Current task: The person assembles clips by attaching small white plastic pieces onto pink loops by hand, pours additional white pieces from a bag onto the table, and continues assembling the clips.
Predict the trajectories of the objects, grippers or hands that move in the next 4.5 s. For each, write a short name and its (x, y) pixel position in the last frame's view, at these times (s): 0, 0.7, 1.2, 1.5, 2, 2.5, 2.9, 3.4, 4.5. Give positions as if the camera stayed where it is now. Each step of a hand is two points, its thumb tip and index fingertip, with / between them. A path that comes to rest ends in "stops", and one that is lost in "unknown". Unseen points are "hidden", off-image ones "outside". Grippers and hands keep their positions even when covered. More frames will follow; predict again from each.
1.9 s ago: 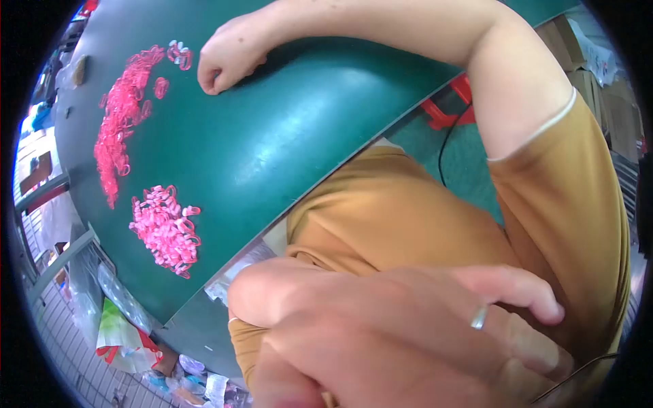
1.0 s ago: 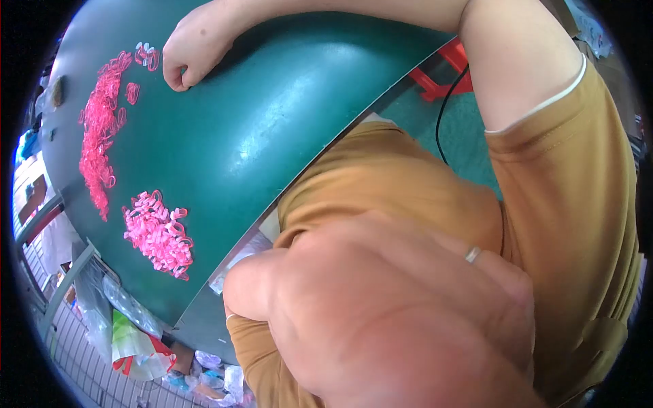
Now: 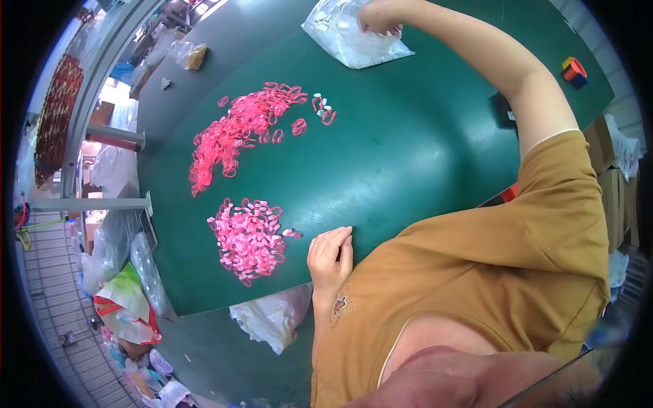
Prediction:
clear plastic bag: (352, 36) (391, 30) (398, 53) (391, 49) (375, 12) (390, 69) stops
handful of white plastic pieces: hidden hidden hidden hidden hidden (430, 47) (375, 128) stops
left hand: (348, 237)/(348, 229) (342, 233)/(342, 226) (339, 234)/(338, 227) (336, 232)/(334, 225) (332, 234)/(330, 226) (335, 237)/(333, 229) (338, 240)/(336, 233) (336, 241)/(335, 234) (321, 241)/(319, 235)
right hand: (362, 22)/(357, 19) (383, 21)/(385, 19) (399, 42)/(396, 41) (375, 36)/(374, 36) (367, 15)/(363, 13) (413, 39)/(405, 33) (368, 147)/(360, 127) (438, 119)/(432, 105) (392, 165)/(373, 142)

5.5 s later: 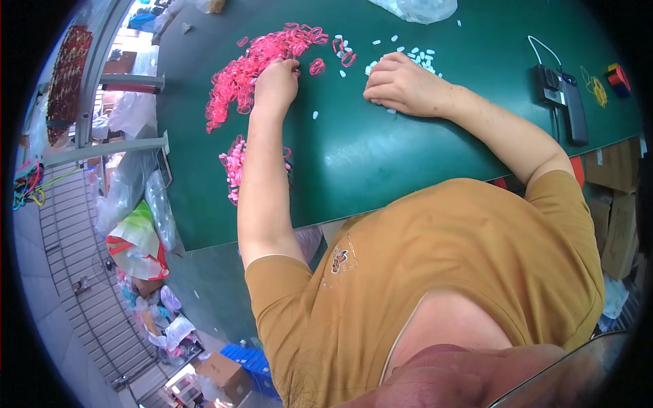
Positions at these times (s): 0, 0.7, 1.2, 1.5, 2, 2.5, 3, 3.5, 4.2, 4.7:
handful of white plastic pieces: (416, 63) (397, 77) stops
pink loop: (296, 70) (321, 175) (323, 178) stops
small white plastic piece: (315, 114) (315, 114) hidden hidden hidden hidden hidden (329, 173) (328, 172) hidden
left hand: (293, 69)/(294, 63) (316, 175)/(313, 167) (318, 179)/(314, 178) stops
right hand: (378, 103)/(370, 99) (339, 120)/(335, 115) (322, 113)/(323, 109) (341, 129)/(341, 125) (328, 167)/(325, 167) (322, 174)/(322, 170) (326, 175)/(332, 173) (329, 134)/(330, 130) (331, 162)/(326, 157) (332, 184)/(334, 179)

